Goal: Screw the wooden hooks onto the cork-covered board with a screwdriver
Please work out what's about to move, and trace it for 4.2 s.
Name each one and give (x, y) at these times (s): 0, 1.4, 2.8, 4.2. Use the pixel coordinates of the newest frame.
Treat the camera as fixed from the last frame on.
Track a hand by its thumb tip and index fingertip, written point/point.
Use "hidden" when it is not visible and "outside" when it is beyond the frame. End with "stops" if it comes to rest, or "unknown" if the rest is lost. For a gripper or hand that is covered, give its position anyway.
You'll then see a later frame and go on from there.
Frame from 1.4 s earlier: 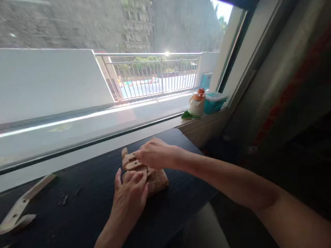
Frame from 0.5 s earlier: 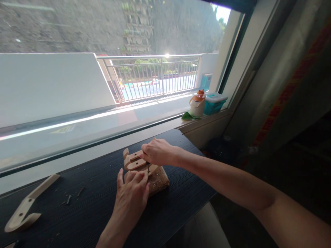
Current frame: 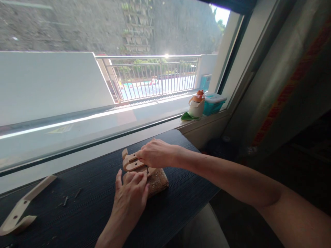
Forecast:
small black-handled screwdriver: hidden hidden (142, 164) (134, 174)
left hand: (145, 183)/(149, 177) (146, 184)/(149, 177) (133, 184)/(125, 171) (134, 183)/(130, 175)
right hand: (141, 160)/(144, 161) (140, 162)/(143, 162) (137, 153)/(142, 154) (128, 164)/(135, 164)

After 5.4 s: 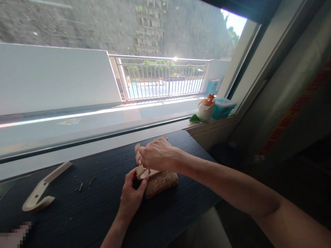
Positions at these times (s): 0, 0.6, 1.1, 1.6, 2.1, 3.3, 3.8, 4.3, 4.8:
right hand: (141, 159)/(145, 158) (148, 157)/(153, 157) (144, 160)/(147, 157) (142, 161)/(143, 161) (143, 159)/(146, 158) (142, 158)/(147, 156) (144, 162)/(144, 163) (144, 166)/(144, 164) (144, 158)/(151, 157)

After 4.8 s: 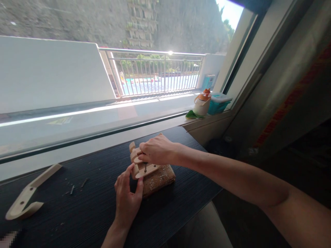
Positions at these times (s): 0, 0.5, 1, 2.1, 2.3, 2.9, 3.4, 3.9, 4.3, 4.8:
right hand: (139, 156)/(147, 155) (142, 160)/(143, 158) (145, 164)/(144, 161) (136, 158)/(144, 158) (143, 163)/(145, 163) (134, 159)/(141, 158) (138, 162)/(139, 163) (141, 168)/(138, 165) (138, 154)/(144, 153) (139, 160)/(143, 160)

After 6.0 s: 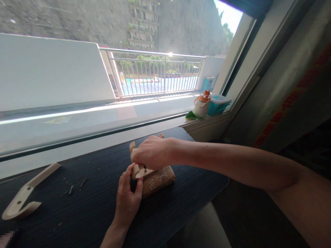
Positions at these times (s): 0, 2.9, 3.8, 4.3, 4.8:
cork-covered board with wooden hooks: (155, 174) (160, 185) (159, 182) (159, 177) (159, 177)
small black-handled screwdriver: (145, 167) hidden (151, 179) (162, 162) (162, 169)
left hand: (140, 178)/(133, 164) (148, 186)/(145, 178) (150, 184)/(144, 174) (151, 184)/(147, 178) (151, 183)/(147, 178)
right hand: (147, 165)/(145, 167) (145, 178)/(148, 181) (147, 174)/(150, 174) (167, 161)/(169, 162) (165, 163)/(168, 166)

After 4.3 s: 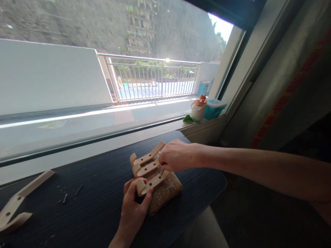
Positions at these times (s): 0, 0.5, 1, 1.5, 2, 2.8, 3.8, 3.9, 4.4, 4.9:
small black-handled screwdriver: (161, 165) (161, 172) (160, 174) stops
left hand: (149, 188)/(145, 182) (149, 187)/(145, 182) (150, 187)/(143, 174) (150, 188)/(145, 177) stops
right hand: (166, 164)/(167, 165) (163, 167)/(166, 169) (161, 169)/(163, 170) (156, 171)/(161, 176) (160, 171)/(159, 169) (159, 166)/(163, 171) (156, 172)/(159, 175) (159, 168)/(159, 168) (160, 167)/(164, 172) (161, 168)/(162, 165)

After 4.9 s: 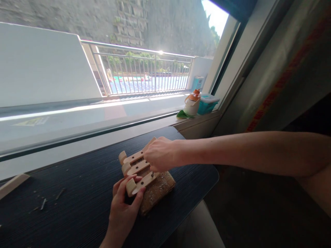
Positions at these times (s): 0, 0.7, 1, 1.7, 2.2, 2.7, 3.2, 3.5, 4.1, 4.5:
cork-covered board with wooden hooks: (150, 181) (150, 182) (150, 182) (164, 161) (163, 155) (119, 180) (119, 174) (120, 174) (116, 175) (117, 174)
small black-handled screwdriver: (153, 174) (152, 175) (160, 171) (177, 152) (175, 142) (144, 150) (151, 170) (151, 167) (143, 166) (140, 163)
left hand: (142, 187)/(138, 177) (142, 186)/(138, 177) (140, 192)/(129, 184) (161, 170)/(157, 168) unknown
right hand: (153, 166)/(154, 163) (149, 165)/(150, 164) (164, 173)/(162, 172) (179, 154)/(173, 149) (176, 143)/(172, 139) (146, 156)/(138, 149) (153, 173)/(146, 167) (154, 170)/(146, 165) (150, 169)/(144, 169) (147, 171)/(140, 170)

